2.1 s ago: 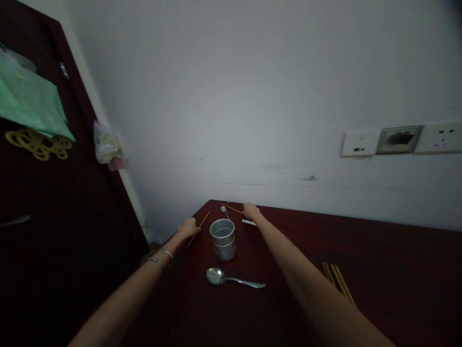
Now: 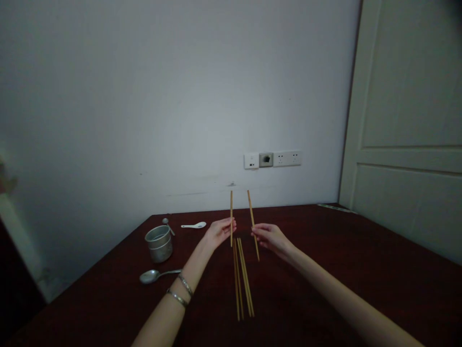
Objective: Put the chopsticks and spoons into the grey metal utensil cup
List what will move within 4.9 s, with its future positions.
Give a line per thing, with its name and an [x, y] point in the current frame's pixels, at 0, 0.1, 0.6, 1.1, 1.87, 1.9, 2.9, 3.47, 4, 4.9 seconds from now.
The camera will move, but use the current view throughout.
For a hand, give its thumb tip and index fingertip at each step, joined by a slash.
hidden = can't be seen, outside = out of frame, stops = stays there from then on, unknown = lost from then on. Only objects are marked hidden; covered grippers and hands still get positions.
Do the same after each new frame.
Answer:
wooden chopstick: [232, 219] [234, 226] [244, 239] [244, 241] [244, 245] [244, 245] [252, 255] [252, 268] stops
wooden chopstick: [253, 226] [252, 232] [250, 242] [248, 244] [247, 248] [247, 248] [255, 259] [256, 271] [256, 272] [257, 275]
left hand: [232, 221]/[233, 219] [236, 227]/[236, 226] [247, 240]/[246, 238] [247, 242]/[245, 240] [247, 245]/[247, 247] [247, 246]/[246, 246] [246, 240]/[247, 249] [229, 234]/[230, 242] [227, 237]/[229, 243] [213, 234]/[214, 236]
right hand: [252, 229]/[252, 229] [251, 234]/[251, 235] [248, 245]/[249, 244] [246, 248]/[247, 243] [245, 252]/[246, 251] [245, 252]/[246, 252] [254, 267]/[256, 262] [256, 280]/[255, 270] [252, 271]/[253, 268] [250, 239]/[248, 243]

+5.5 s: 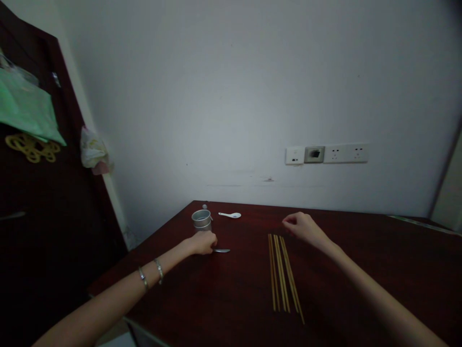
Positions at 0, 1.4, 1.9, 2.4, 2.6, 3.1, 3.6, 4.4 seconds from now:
slim metal spoon: [206, 209] [206, 209] [210, 212] [210, 211] [210, 211] [206, 205] [201, 176] [268, 182]
left hand: [210, 250]/[213, 251] [199, 210]/[201, 209] [205, 211]/[208, 211] [207, 212]/[207, 214] [207, 212]/[206, 214] [203, 206]/[202, 209] [202, 179]/[204, 179] [270, 185]/[268, 189]
right hand: [285, 223]/[282, 227] [309, 239]/[308, 242] stops

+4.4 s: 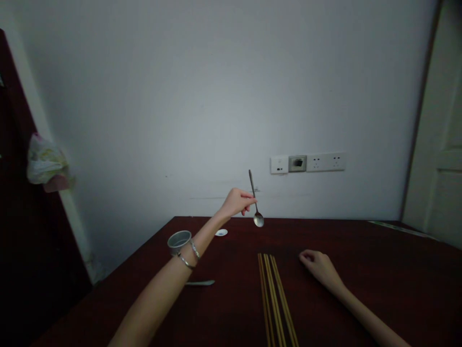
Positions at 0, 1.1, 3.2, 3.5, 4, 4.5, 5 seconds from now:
slim metal spoon: [255, 200] [289, 259] [291, 292] stops
large metal spoon: [193, 283] [193, 283] [193, 283] [193, 283] [193, 283] [195, 284] [205, 278]
left hand: [257, 201]/[256, 205] [292, 257]/[287, 264] [260, 238]/[261, 250] [265, 233]/[265, 244] [215, 270]/[216, 267] [190, 283]/[193, 283] [209, 277]/[210, 276]
right hand: [302, 256]/[300, 260] [294, 226]/[291, 226] [281, 258]/[285, 258] [306, 263]/[304, 258] [311, 270]/[307, 260] stops

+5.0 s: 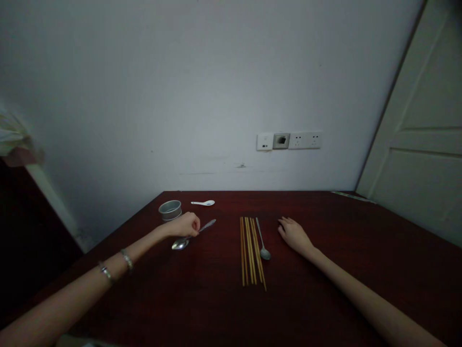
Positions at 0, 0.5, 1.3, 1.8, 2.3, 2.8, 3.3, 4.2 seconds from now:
large metal spoon: [193, 234] [254, 211] [265, 216] [268, 228] [267, 233] stops
left hand: [197, 234]/[197, 234] [258, 208]/[256, 208] [267, 209]/[265, 212] [239, 199]/[238, 205] [237, 204]/[237, 210] stops
right hand: [280, 226]/[278, 221] [280, 226]/[278, 220] [263, 196]/[264, 195] [261, 209]/[265, 209] [260, 216]/[263, 214] [262, 218]/[264, 215] [263, 217]/[265, 215] [267, 226]/[263, 217]

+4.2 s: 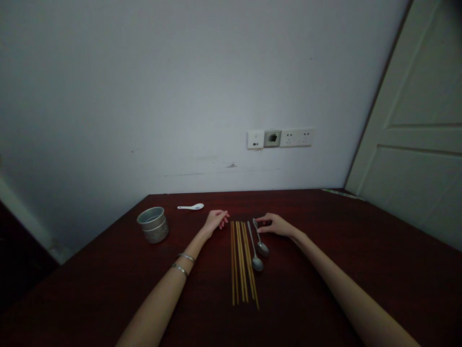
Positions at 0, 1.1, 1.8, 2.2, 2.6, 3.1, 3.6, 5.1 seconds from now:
left hand: [227, 212]/[229, 217] [228, 213]/[230, 219] [228, 214]/[230, 220] [228, 213]/[229, 218] [225, 203]/[227, 209] [220, 209]/[221, 214] [219, 211]/[220, 216] [198, 195]/[196, 196]
right hand: [259, 231]/[255, 221] [259, 237]/[255, 229] [259, 237]/[255, 228] [271, 212]/[268, 207] [263, 221]/[260, 216] [257, 237]/[255, 231] [256, 239]/[254, 232] [267, 217]/[264, 221]

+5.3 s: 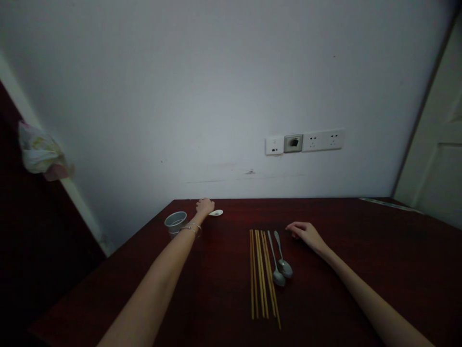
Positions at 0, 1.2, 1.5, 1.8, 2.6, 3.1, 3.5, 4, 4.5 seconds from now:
white ceramic soup spoon: [214, 213] [213, 214] [215, 212] [231, 201] [285, 224] [285, 228] [285, 229] [291, 234] [291, 242]
right hand: [290, 227]/[287, 231] [289, 228]/[287, 233] [289, 228]/[287, 232] [292, 225]/[289, 228] [299, 220]/[294, 220] [293, 214]/[287, 213] [281, 219]/[279, 218] [288, 226]/[290, 227] [287, 234]/[290, 235]

